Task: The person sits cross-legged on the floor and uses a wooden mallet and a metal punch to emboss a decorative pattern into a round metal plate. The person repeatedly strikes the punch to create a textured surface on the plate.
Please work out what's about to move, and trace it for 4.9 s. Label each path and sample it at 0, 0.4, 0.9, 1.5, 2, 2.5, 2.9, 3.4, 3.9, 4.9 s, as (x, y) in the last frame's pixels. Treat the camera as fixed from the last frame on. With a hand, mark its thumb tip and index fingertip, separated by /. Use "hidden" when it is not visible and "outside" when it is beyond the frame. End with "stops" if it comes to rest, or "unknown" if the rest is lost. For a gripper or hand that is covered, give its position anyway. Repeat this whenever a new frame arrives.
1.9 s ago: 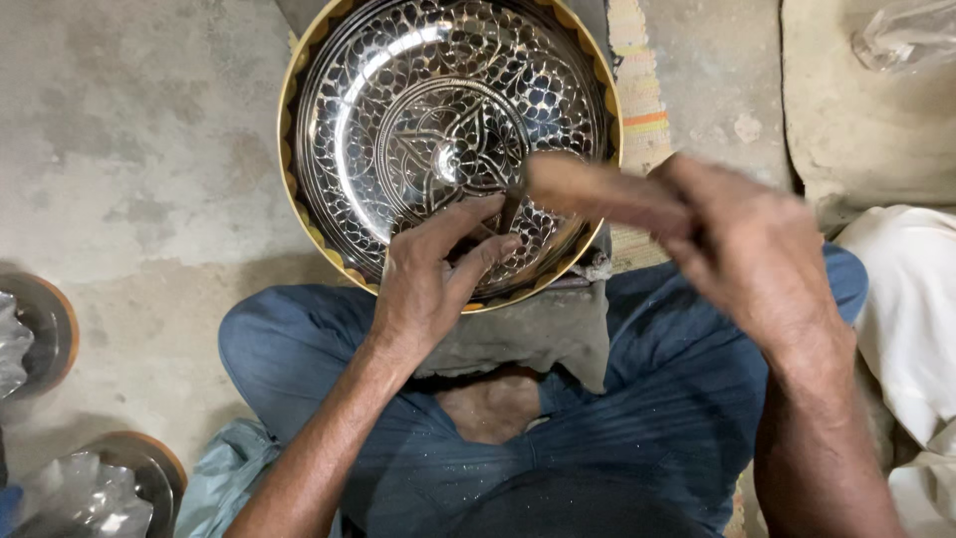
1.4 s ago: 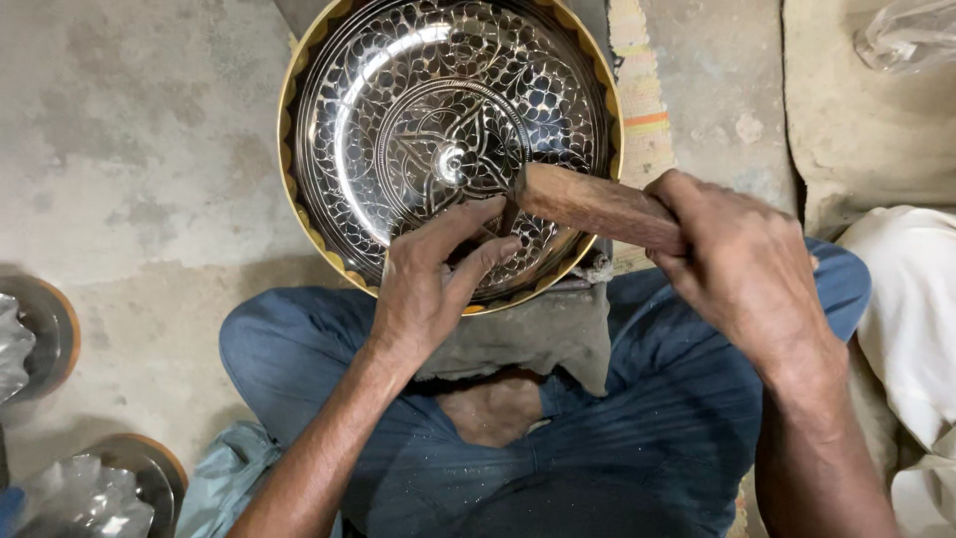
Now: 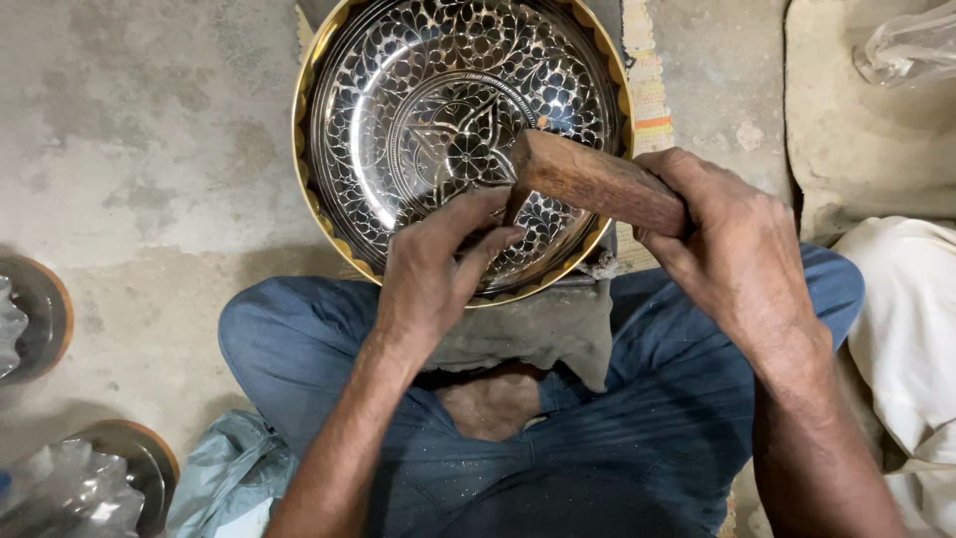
wooden mallet: (603, 182) (603, 196) (633, 150) (658, 130) (608, 200) (654, 154) (594, 200) (645, 178) (604, 204) (654, 157)
right hand: (648, 233)/(648, 165) (648, 252)/(651, 191) (644, 236)/(677, 188) (651, 208)/(685, 187) (671, 246)/(679, 223) (641, 216)/(681, 192) (654, 241)/(665, 223) (676, 212)/(692, 179) (648, 234)/(663, 217) (636, 243)/(674, 197)

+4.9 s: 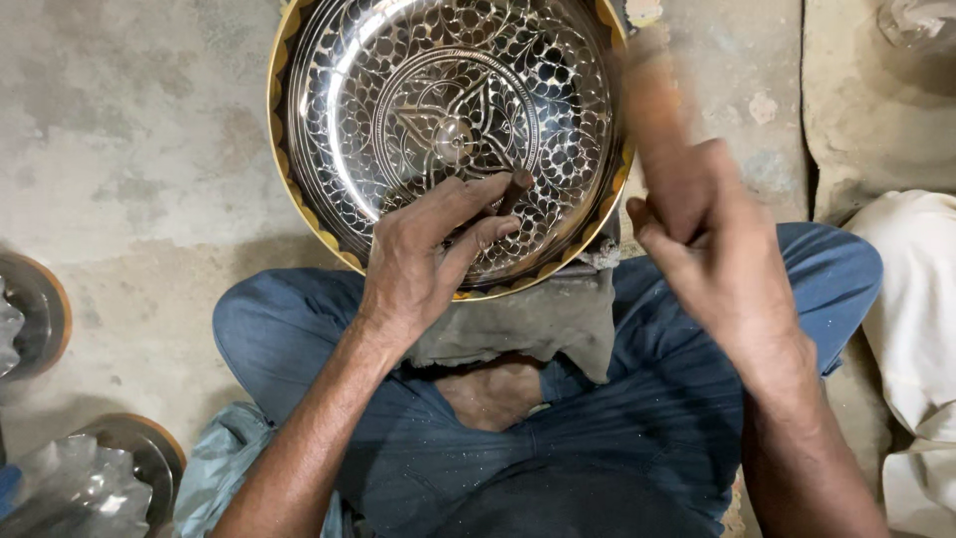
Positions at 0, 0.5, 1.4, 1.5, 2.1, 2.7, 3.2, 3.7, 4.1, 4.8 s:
wooden mallet: (662, 134) (595, 189) (625, 191) (620, 198) (593, 200) (600, 212) (662, 188) (686, 171) (675, 185) (667, 188)
metal punch: (512, 193) (509, 199) (492, 185) (475, 192) (468, 200) (512, 211) (513, 203) (513, 206) stops
left hand: (509, 230)/(509, 183) (507, 229)/(507, 186) (499, 223)/(490, 179) (485, 221)/(477, 180) (489, 234)/(466, 200) (512, 249)/(509, 200) (511, 248)/(505, 200) stops
right hand: (642, 226)/(683, 176) (652, 245)/(660, 197) (649, 246)/(668, 191) (643, 252)/(659, 193) (645, 252)/(642, 184) (645, 274)/(658, 224) (671, 235)/(694, 200) (656, 233)/(708, 211) (655, 262)/(676, 206) (642, 244)/(681, 212)

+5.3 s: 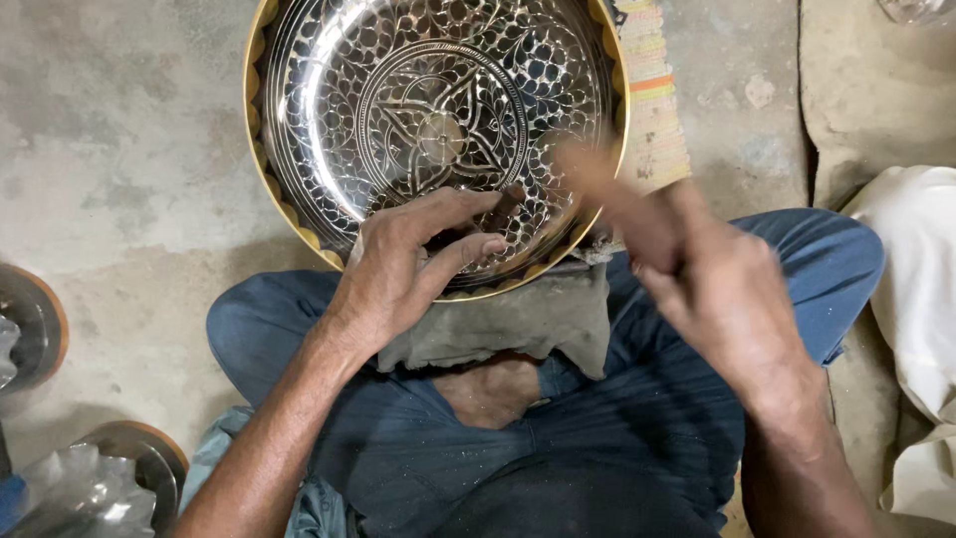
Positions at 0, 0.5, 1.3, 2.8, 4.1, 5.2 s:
wooden mallet: (624, 206) (592, 220) (591, 224) (598, 63) (621, 173) (739, 81)
metal punch: (502, 209) (495, 217) (494, 224) (401, 192) (526, 195) (525, 191)
left hand: (495, 249)/(499, 204) (488, 253)/(493, 214) (488, 255)/(496, 210) (412, 194)/(410, 168) (529, 238)/(521, 195) (524, 235)/(517, 191)
right hand: (645, 258)/(668, 219) (635, 277)/(654, 236) (637, 274)/(656, 234) (600, 144)/(621, 111) (667, 229)/(667, 165) (681, 177)/(710, 148)

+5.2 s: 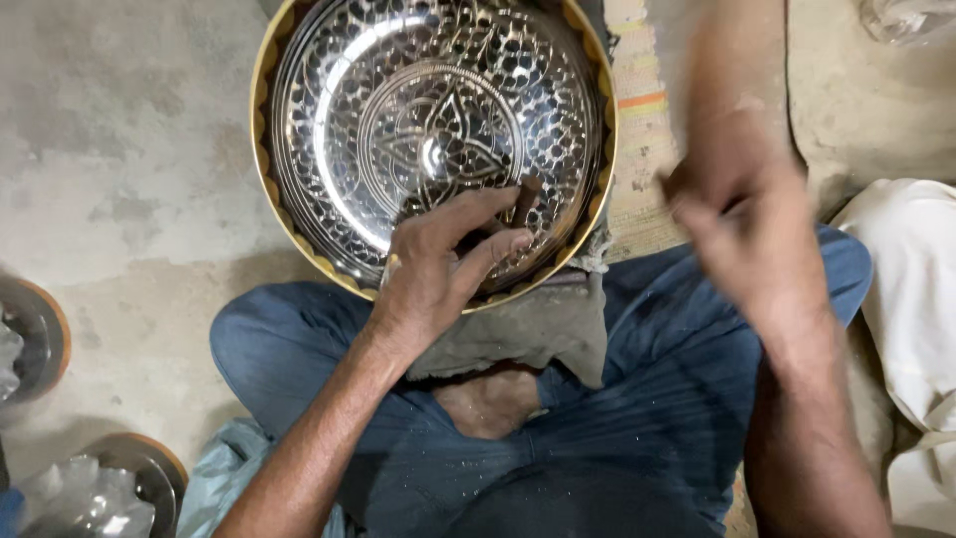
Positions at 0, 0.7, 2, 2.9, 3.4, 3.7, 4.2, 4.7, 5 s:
wooden mallet: (729, 97) (621, 199) (611, 201) (614, 187) (607, 165) (637, 127) (622, 139) (638, 140) (618, 179)
metal punch: (523, 203) (521, 209) (521, 213) (507, 190) (513, 195) stops
right hand: (676, 190)/(703, 161) (657, 225)/(660, 198) (664, 257)/(677, 212) (655, 237)/(650, 174) (659, 213)/(660, 161) (655, 193)/(669, 150) (653, 205)/(673, 148) (680, 188)/(686, 162) (682, 219)/(693, 185)

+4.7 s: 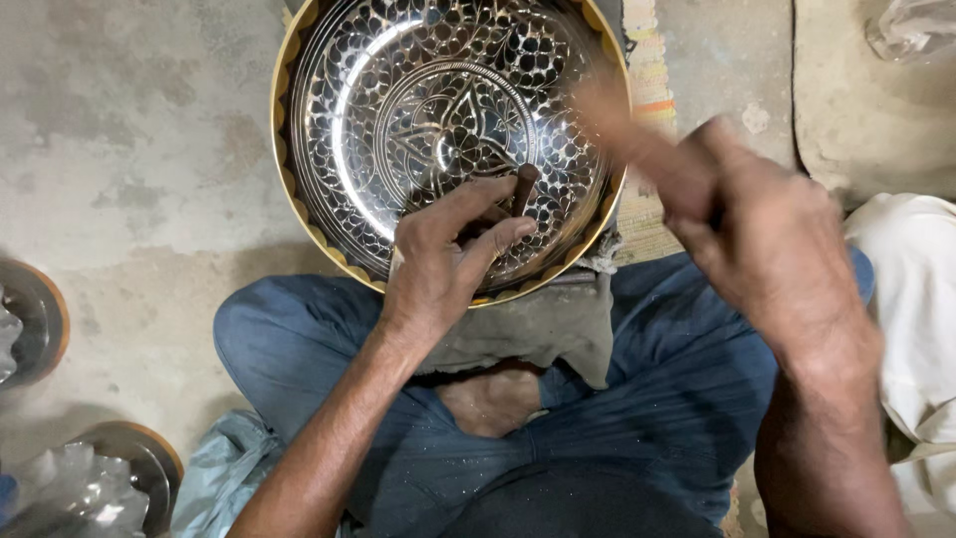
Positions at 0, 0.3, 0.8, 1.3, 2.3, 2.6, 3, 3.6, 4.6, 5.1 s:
wooden mallet: (645, 146) (624, 185) (643, 164) (643, 140) (638, 141) (665, 132) (608, 190) (673, 124) (674, 130) (615, 186)
right hand: (685, 195)/(692, 170) (686, 227)/(698, 193) (672, 217)/(691, 181) (669, 207)/(702, 174) (653, 218)/(675, 194) (679, 201)/(706, 172) (664, 222)/(674, 200) (676, 202)/(702, 181) (660, 202)/(697, 181) (674, 222)/(679, 203)

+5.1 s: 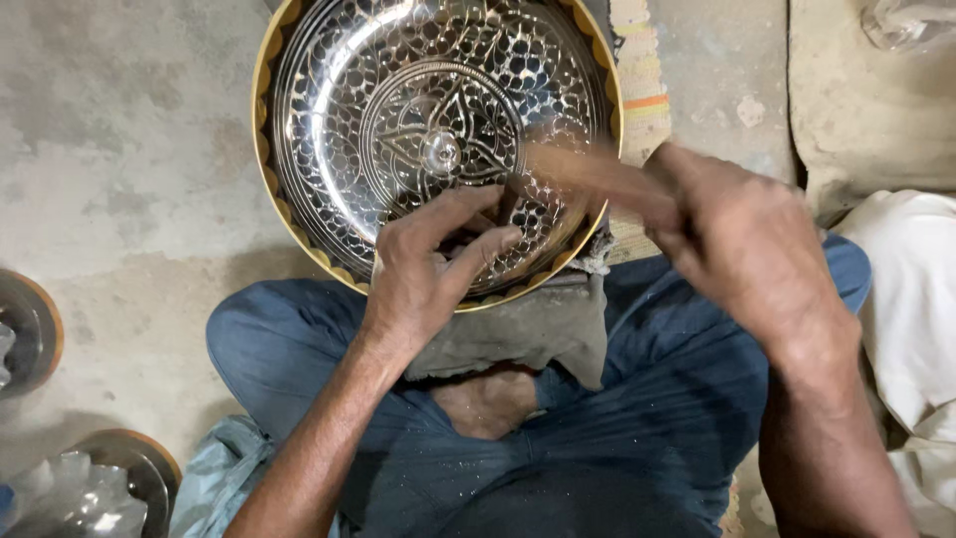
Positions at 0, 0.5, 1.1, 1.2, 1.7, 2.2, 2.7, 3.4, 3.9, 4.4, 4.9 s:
wooden mallet: (609, 182) (603, 191) (608, 189) (614, 192) (648, 158) (634, 155) (585, 179) (622, 177) (614, 195) stops
right hand: (670, 218)/(674, 198) (664, 213)/(671, 187) (673, 226)/(676, 209) (662, 220)/(669, 200) (660, 219)/(684, 192) (670, 227)/(692, 190) (641, 219)/(651, 177) (674, 217)/(683, 195) (666, 234)/(674, 213) (669, 211)/(681, 189) (660, 207)/(676, 190)

